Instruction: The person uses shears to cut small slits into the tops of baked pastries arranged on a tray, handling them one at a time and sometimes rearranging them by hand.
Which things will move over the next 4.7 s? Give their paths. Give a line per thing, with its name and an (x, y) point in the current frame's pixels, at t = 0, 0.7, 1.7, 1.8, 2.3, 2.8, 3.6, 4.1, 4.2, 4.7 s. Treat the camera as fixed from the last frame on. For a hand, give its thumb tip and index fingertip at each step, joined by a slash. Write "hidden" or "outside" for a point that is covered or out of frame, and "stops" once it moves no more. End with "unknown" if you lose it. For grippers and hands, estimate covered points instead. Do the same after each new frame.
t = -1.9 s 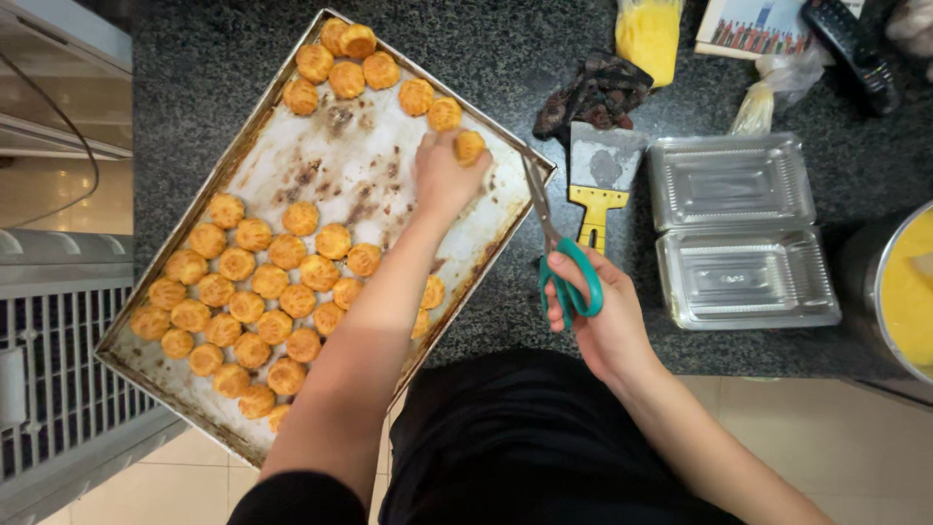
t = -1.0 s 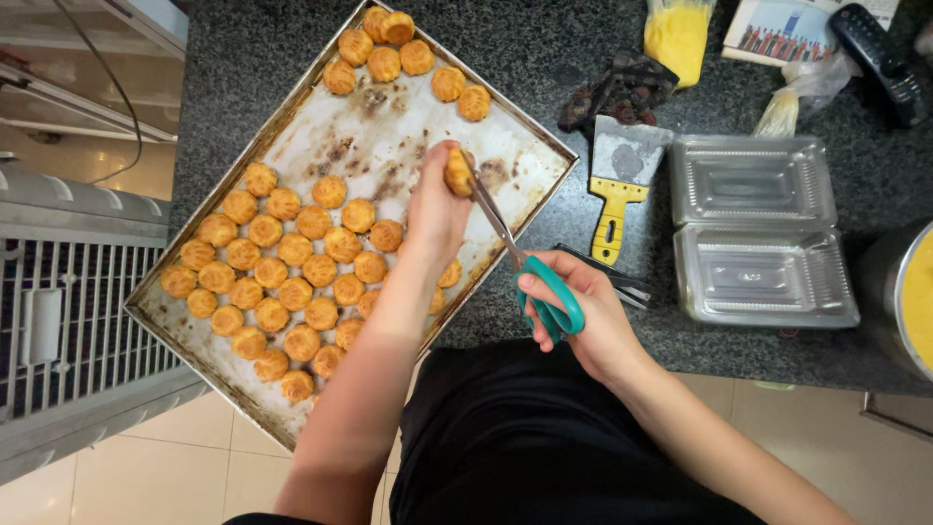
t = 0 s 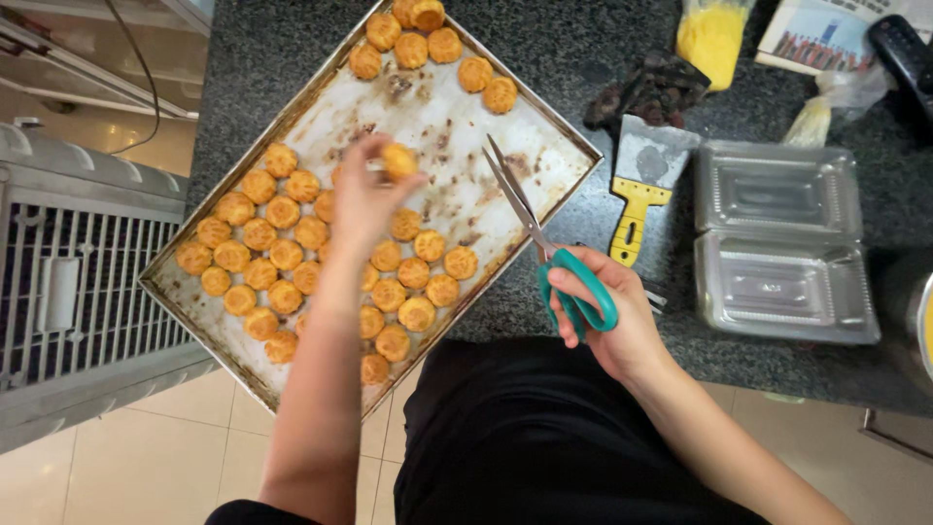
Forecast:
teal-handled shears: (547, 254) (533, 217) (547, 245) (539, 254) (547, 273) (547, 268) (547, 240) (492, 227) (482, 224) (481, 209)
round golden pastry: (398, 160) hidden (334, 163) stops
round golden pastry: (500, 95) (500, 95) (465, 159) (460, 160) (468, 159) (485, 173) (428, 182) (307, 138) (302, 129) (315, 136)
left hand: (421, 178)/(386, 140) (366, 122)/(341, 113) (453, 136)/(468, 139) (440, 131)/(463, 137) (442, 130)/(469, 135) (457, 151)/(487, 152) (442, 196)/(425, 163) (332, 149)/(294, 130) (323, 141)/(287, 123) (366, 93)/(350, 70)
right hand: (559, 274)/(548, 261) (537, 231)/(534, 227) (550, 262)/(546, 253) (545, 271)/(537, 261) (553, 294)/(545, 280) (552, 289)/(546, 273) (561, 260)/(548, 254) (502, 242)/(497, 243) (488, 238)/(485, 240) (488, 221)/(484, 224)

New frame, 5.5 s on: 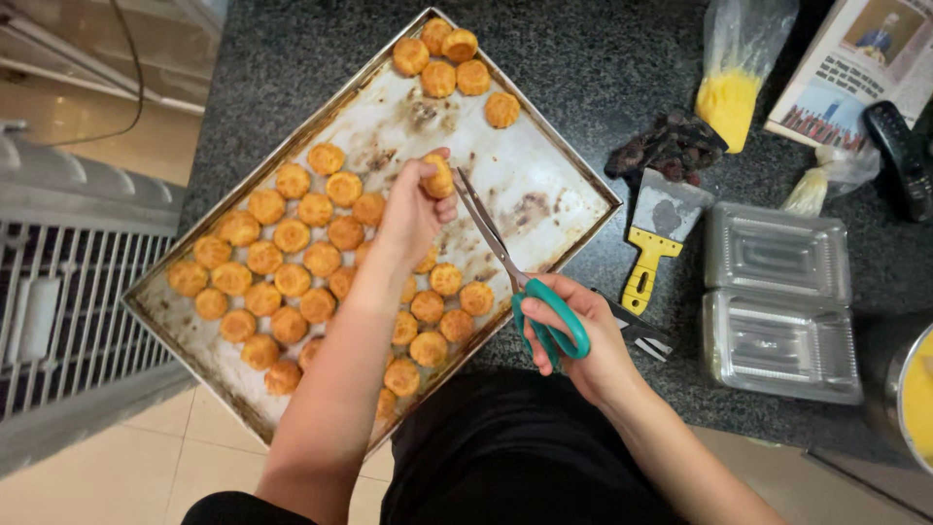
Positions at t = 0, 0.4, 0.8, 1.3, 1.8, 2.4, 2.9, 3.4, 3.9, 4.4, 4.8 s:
teal-handled shears: (520, 283) (538, 324) (539, 338) (537, 337) (535, 335) (543, 341) (581, 316) (583, 298) (587, 284) (581, 293) (569, 316)
round golden pastry: (436, 175) (443, 202) (447, 217) (461, 231) (457, 228) (450, 232) (493, 274) stops
round golden pastry: (501, 109) (501, 109) (501, 109) (501, 109) (501, 109) (501, 109) (501, 109) (501, 109) (502, 123) (509, 175) (499, 187)
left hand: (427, 164)/(446, 157) (417, 171)/(457, 182) (420, 187)/(458, 195) (434, 200)/(476, 208) (469, 251)/(458, 198) (468, 255)/(448, 205) (505, 288)/(483, 256) (512, 214)/(487, 174) (500, 148)/(498, 101) (504, 185)/(507, 157) (498, 205)/(496, 159)
right hand: (530, 302)/(520, 290) (549, 348)/(536, 329) (548, 366)/(535, 338) (543, 364)/(530, 332) (537, 365)/(528, 327) (553, 366)/(539, 340) (585, 334)/(577, 325) (587, 316)/(580, 306) (591, 302)/(582, 292) (587, 316)/(576, 301) (575, 344)/(564, 316)

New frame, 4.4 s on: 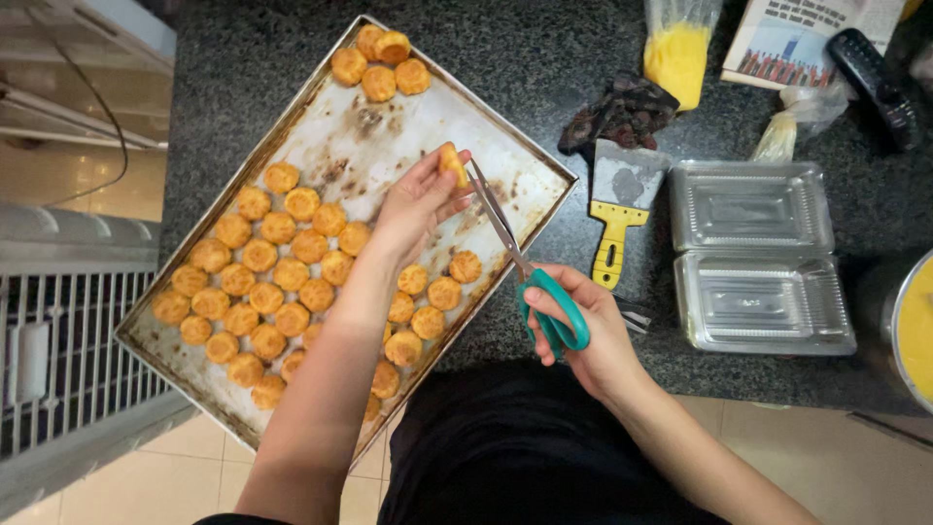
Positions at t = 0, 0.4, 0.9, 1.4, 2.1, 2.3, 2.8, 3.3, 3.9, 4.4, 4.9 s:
teal-handled shears: (526, 270) (517, 295) (516, 307) (505, 319) (501, 322) (506, 315) (503, 313) (494, 311) (494, 316) (497, 304) (504, 312)
round golden pastry: (453, 165) (437, 183) (439, 210) (433, 221) (428, 218) (425, 219) (427, 228) (424, 234) (421, 227) (426, 226) (430, 225)
left hand: (448, 175)/(452, 148) (440, 196)/(435, 151) (455, 224)/(448, 175) (451, 237)/(438, 179) (446, 237)/(427, 180) (443, 232)/(424, 178) (439, 244)/(433, 192) (434, 242)/(428, 194) (431, 236)/(420, 190) stops
right hand: (532, 292)/(525, 280) (522, 321)/(515, 296) (519, 334)/(513, 306) (503, 351)/(501, 316) (501, 354)/(496, 314) (506, 348)/(502, 311) (505, 345)/(500, 313) (492, 341)/(490, 308) (494, 349)/(491, 313) (496, 335)/(495, 303) (500, 340)/(499, 307)

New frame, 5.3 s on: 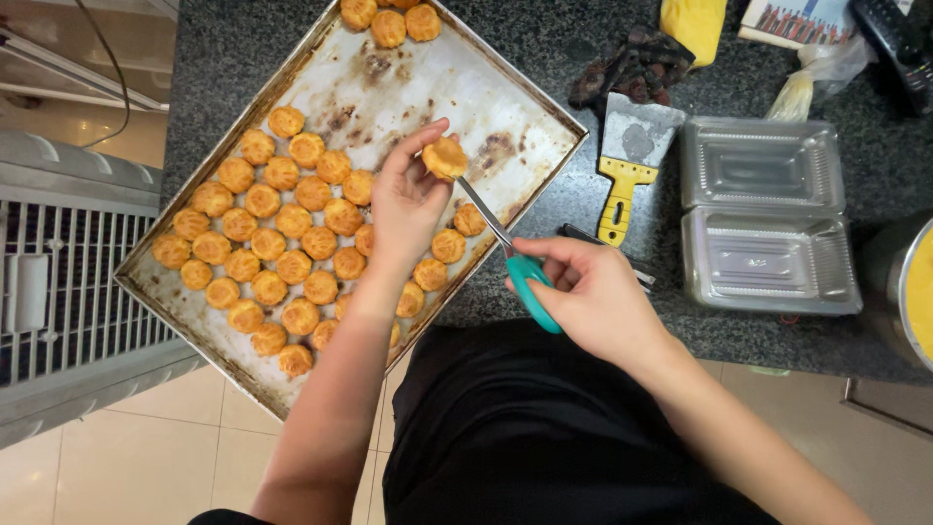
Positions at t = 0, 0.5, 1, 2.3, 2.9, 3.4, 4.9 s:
teal-handled shears: (513, 254) (514, 251) (522, 248) (534, 238) (520, 225) (522, 223) (536, 229)
round golden pastry: (445, 157) (448, 152) (456, 156) (443, 163) (449, 168) (451, 168) (431, 188)
left hand: (446, 184)/(439, 133) (451, 175)/(433, 129) (449, 176)/(444, 121) (449, 181)/(439, 133) (452, 186)/(450, 135) (449, 188)/(449, 140) (439, 205)/(416, 167)
right hand: (514, 284)/(508, 250) (512, 283)/(511, 247) (519, 277)/(519, 241) (540, 260)/(535, 244) (525, 247)/(521, 234) (526, 245)/(523, 229) (541, 247)/(538, 237)

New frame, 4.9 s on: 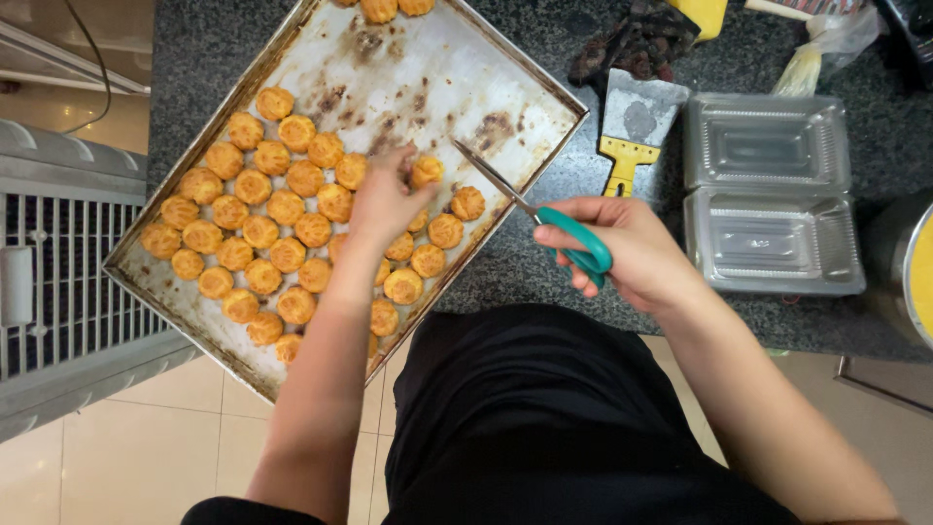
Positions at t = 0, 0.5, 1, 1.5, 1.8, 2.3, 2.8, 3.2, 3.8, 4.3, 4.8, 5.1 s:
teal-handled shears: (536, 214) (538, 205) (541, 182) (514, 201) (512, 218) (518, 223) (511, 223) (517, 227) (519, 216) (518, 220) (493, 230) (490, 233)
round golden pastry: (426, 172) (443, 184) stops
round golden pastry: (379, 7) (379, 7) (392, 5) (391, 87) (400, 105) (431, 126) (435, 122) (426, 126) (433, 135) stops
left hand: (434, 189)/(410, 151) (423, 110)/(410, 103) (393, 37)/outside (370, 76)/(390, 63) (372, 83)/(401, 73) (405, 108)/(434, 94) (443, 141)/(430, 73) (446, 156)/(423, 107) (444, 158)/(425, 118) (437, 162)/(422, 119) (433, 170)/(414, 137) (434, 167)/(413, 130)
right hand: (542, 233)/(538, 222) (539, 222)/(535, 217) (543, 197)/(539, 193) (520, 217)/(510, 205) (519, 236)/(507, 223) (525, 244)/(515, 233) (510, 253)/(504, 221) (520, 255)/(510, 225) (526, 246)/(518, 220) (525, 243)/(519, 227) (494, 263)/(491, 231) (490, 265)/(489, 235)

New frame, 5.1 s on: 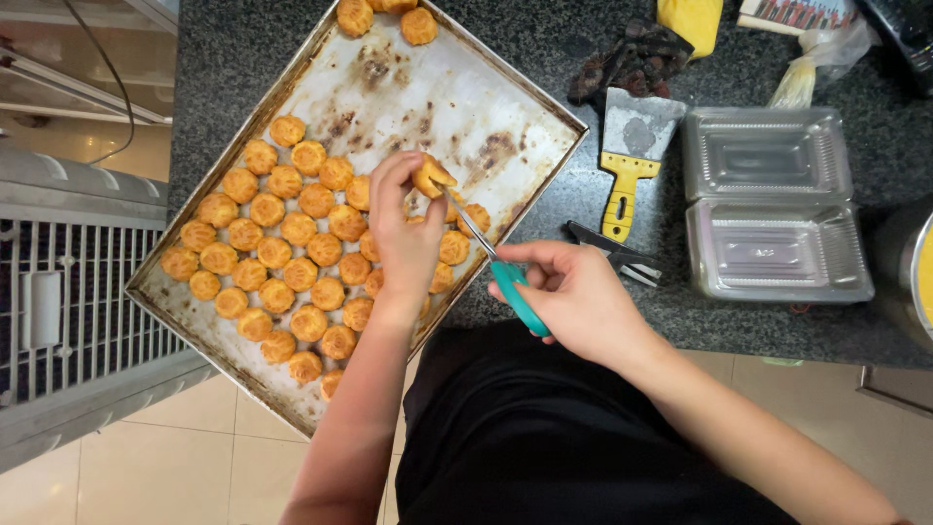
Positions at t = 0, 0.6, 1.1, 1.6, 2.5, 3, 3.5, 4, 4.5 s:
teal-handled shears: (494, 260) (501, 235) (511, 239) (518, 230) (535, 194) (502, 250) (512, 264) (485, 283) (488, 281)
round golden pastry: (432, 176) (437, 170) (404, 163) (419, 184) (417, 165) hidden hidden hidden hidden
round golden pastry: (399, 3) (399, 3) (399, 3) (399, 3) (434, 68) (403, 144) (416, 157) (400, 167) (405, 163)
left hand: (439, 195)/(418, 161) (440, 197)/(425, 157) (417, 185)/(392, 152) (430, 190)/(412, 169) (426, 61)/(439, 74) (384, 122)/(410, 135) (397, 129)/(422, 135) (371, 141)/(402, 138) (377, 145)/(401, 129)
right hand: (494, 291)/(493, 261) (503, 260)/(501, 239) (513, 264)/(511, 245) (520, 253)/(518, 237) (536, 215)/(530, 201) (507, 270)/(498, 250) (519, 286)/(507, 266) (484, 322)/(481, 280) (484, 320)/(484, 278)

